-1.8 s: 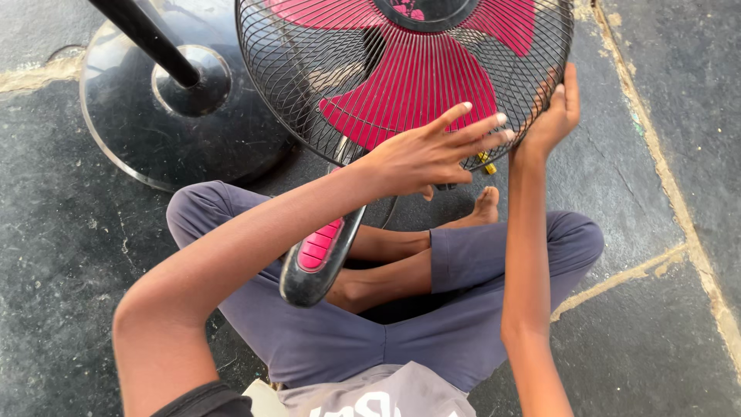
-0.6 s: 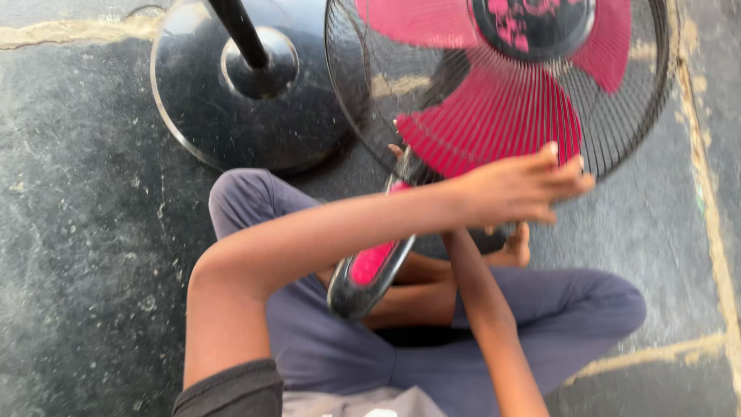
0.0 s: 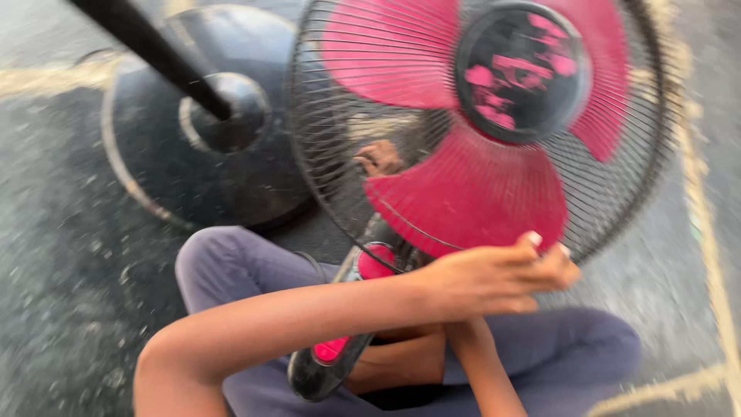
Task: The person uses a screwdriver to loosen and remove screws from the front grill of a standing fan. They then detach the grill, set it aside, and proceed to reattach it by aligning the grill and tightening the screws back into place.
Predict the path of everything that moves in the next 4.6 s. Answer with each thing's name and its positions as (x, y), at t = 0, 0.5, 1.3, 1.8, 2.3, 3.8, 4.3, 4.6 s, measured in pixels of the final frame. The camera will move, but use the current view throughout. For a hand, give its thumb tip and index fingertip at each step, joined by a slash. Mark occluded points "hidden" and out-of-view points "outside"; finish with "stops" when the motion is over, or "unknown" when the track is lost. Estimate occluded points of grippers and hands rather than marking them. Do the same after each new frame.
fan head with black wire grill and pink blades: (480, 122) (469, 135) (465, 142) (463, 149) (456, 154) (472, 161) (479, 163) (478, 162)
left hand: (518, 288)/(530, 271) (490, 285)/(528, 277) (478, 290)/(517, 275) (503, 287)/(527, 277) (482, 289)/(519, 274) (486, 292)/(519, 283) (492, 293)/(533, 286) (492, 289)/(528, 283)
right hand: (406, 198)/(407, 192) (473, 290)/(473, 283) (488, 296)/(494, 288) (484, 290)/(496, 291) (486, 286)/(499, 289) (481, 246)/(483, 244) (464, 236)/(467, 236) (462, 237)/(465, 238)

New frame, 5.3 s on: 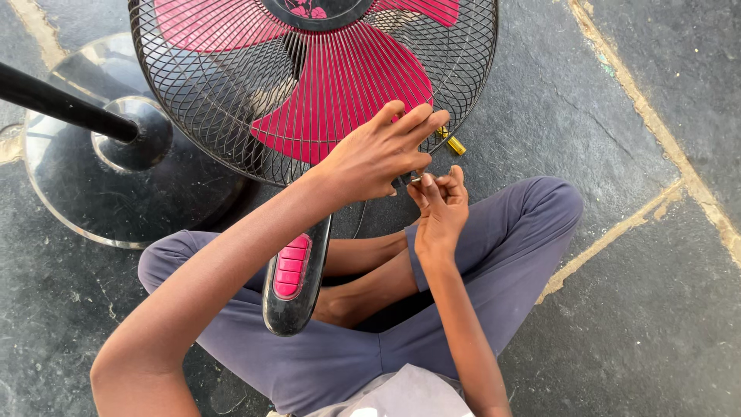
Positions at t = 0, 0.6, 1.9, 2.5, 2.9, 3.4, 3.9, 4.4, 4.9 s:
fan head with black wire grill and pink blades: (315, 72) (313, 78) (305, 88) (304, 97) (305, 101) (307, 105) (305, 108) (309, 110) (309, 115)
left hand: (392, 175)/(407, 164) (392, 179)/(407, 163) (394, 178)/(408, 164) (398, 174)/(411, 162) (398, 164)/(407, 152) (407, 166)/(414, 150) (403, 170)/(413, 151) stops
right hand: (428, 176)/(438, 176) (431, 177)/(445, 186) (425, 181)/(438, 187) (424, 182)/(439, 185) (423, 183)/(440, 181) (425, 182)/(433, 185) (421, 190)/(428, 183) (417, 187)/(434, 177) (419, 185)/(440, 194)

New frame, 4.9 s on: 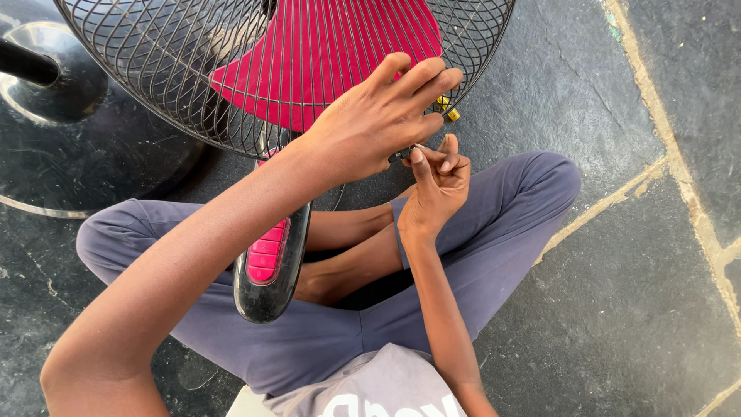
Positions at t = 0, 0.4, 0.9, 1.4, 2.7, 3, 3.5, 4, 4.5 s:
fan head with black wire grill and pink blades: (289, 58) (296, 52) (341, 43) (345, 43) (330, 48) (329, 50) (340, 51) (345, 50) (339, 51)
left hand: (401, 137)/(416, 118) (405, 135)/(418, 119) (413, 161)/(425, 146) (412, 165)/(425, 153) (412, 157)/(454, 126) (418, 160)/(435, 137) (418, 163)/(422, 133) (407, 156)/(420, 134) (418, 163)/(421, 136)
right hand: (420, 153)/(442, 163) (413, 158)/(426, 173) (407, 175)/(434, 185) (405, 184)/(426, 202) (399, 186)/(417, 207) (400, 186)/(418, 206) (400, 189)/(407, 182) (396, 189)/(401, 186) (389, 195)/(400, 185)

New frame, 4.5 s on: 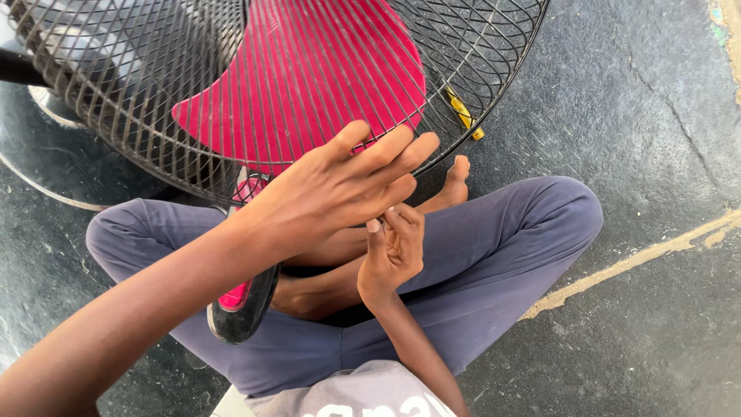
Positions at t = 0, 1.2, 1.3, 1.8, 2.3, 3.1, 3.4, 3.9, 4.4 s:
fan head with black wire grill and pink blades: (284, 74) (253, 77) (250, 75) (227, 67) (254, 69) (282, 74) (283, 76) stops
yellow-handled screwdriver: (461, 111) (461, 111) (461, 111) (454, 90) (469, 214) (447, 202) (446, 201) (447, 200) (445, 183)
left hand: (385, 201)/(388, 171) (375, 205)/(389, 180) (373, 196)/(386, 180) (352, 206)/(390, 182) (359, 207)/(395, 177) (375, 187)/(389, 175) (372, 188)/(388, 174) (377, 183)/(387, 175) (370, 187)/(407, 163)
right hand: (372, 218)/(384, 208) (385, 212)/(388, 194) (392, 212)/(395, 192) (444, 91)/(457, 82) (478, 220)/(484, 200) (454, 207)/(460, 185) (454, 204)/(459, 185) (454, 203)/(459, 182) (454, 185)/(453, 163)

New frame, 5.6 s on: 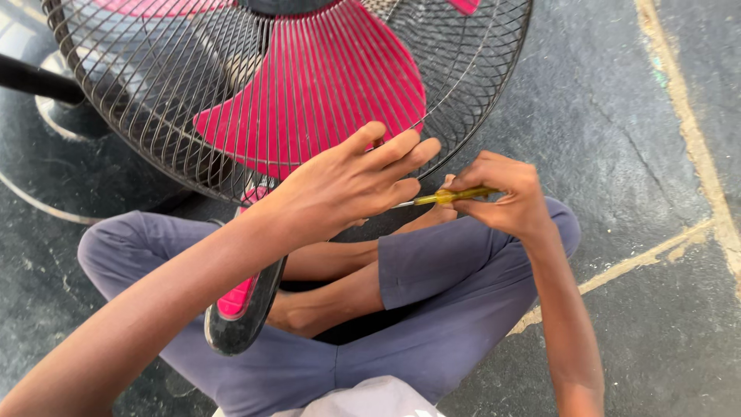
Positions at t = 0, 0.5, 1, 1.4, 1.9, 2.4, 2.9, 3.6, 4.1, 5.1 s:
fan head with black wire grill and pink blades: (289, 81) (285, 68) (281, 54) (295, 66) (288, 75) (281, 81) (291, 79) (253, 67) (287, 70) (304, 85)
yellow-handled screwdriver: (446, 197) (471, 182) outside outside outside outside (614, 8) (555, 134) (444, 210) (441, 215)
left hand: (380, 187)/(396, 172) (380, 194)/(401, 178) (372, 202)/(408, 175) (386, 198)/(406, 172) (395, 201)/(399, 171) (380, 199)/(397, 175) (375, 198)/(403, 165) (381, 183)/(404, 156) (373, 203)/(404, 174) (371, 212)/(402, 179)
right hand: (451, 201)/(454, 183) (479, 182)/(491, 180) outside outside outside outside (555, 33)/(584, 32) (574, 137)/(543, 146) (452, 221)/(454, 196) (454, 223)/(450, 204)

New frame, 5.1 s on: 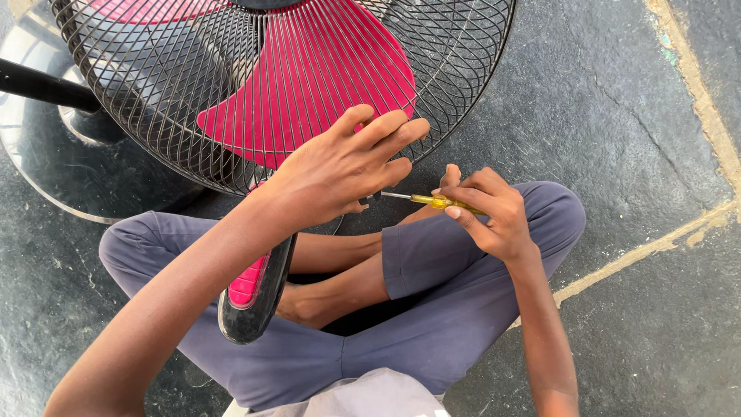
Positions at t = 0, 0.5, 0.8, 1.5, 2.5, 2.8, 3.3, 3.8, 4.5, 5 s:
yellow-handled screwdriver: (433, 202) (433, 191) (434, 182) (440, 179) (431, 181) (432, 180) (436, 183) (439, 181) (432, 182) (434, 174)
left hand: (360, 200)/(388, 165) (364, 201)/(394, 165) (364, 201)/(400, 161) (383, 173)/(389, 159) (384, 170)/(404, 162) (381, 177)/(383, 167) (373, 180)/(377, 173) (376, 174)/(401, 162) (368, 179)/(394, 168) (366, 191)/(393, 170)
right hand: (446, 209)/(442, 190) (453, 197)/(443, 180) (452, 185)/(439, 170) (448, 182)/(446, 164) (444, 189)/(441, 168) (449, 186)/(443, 166) (448, 185)/(446, 171) (447, 190)/(445, 171) (443, 180)/(447, 175) (447, 180)/(442, 161)

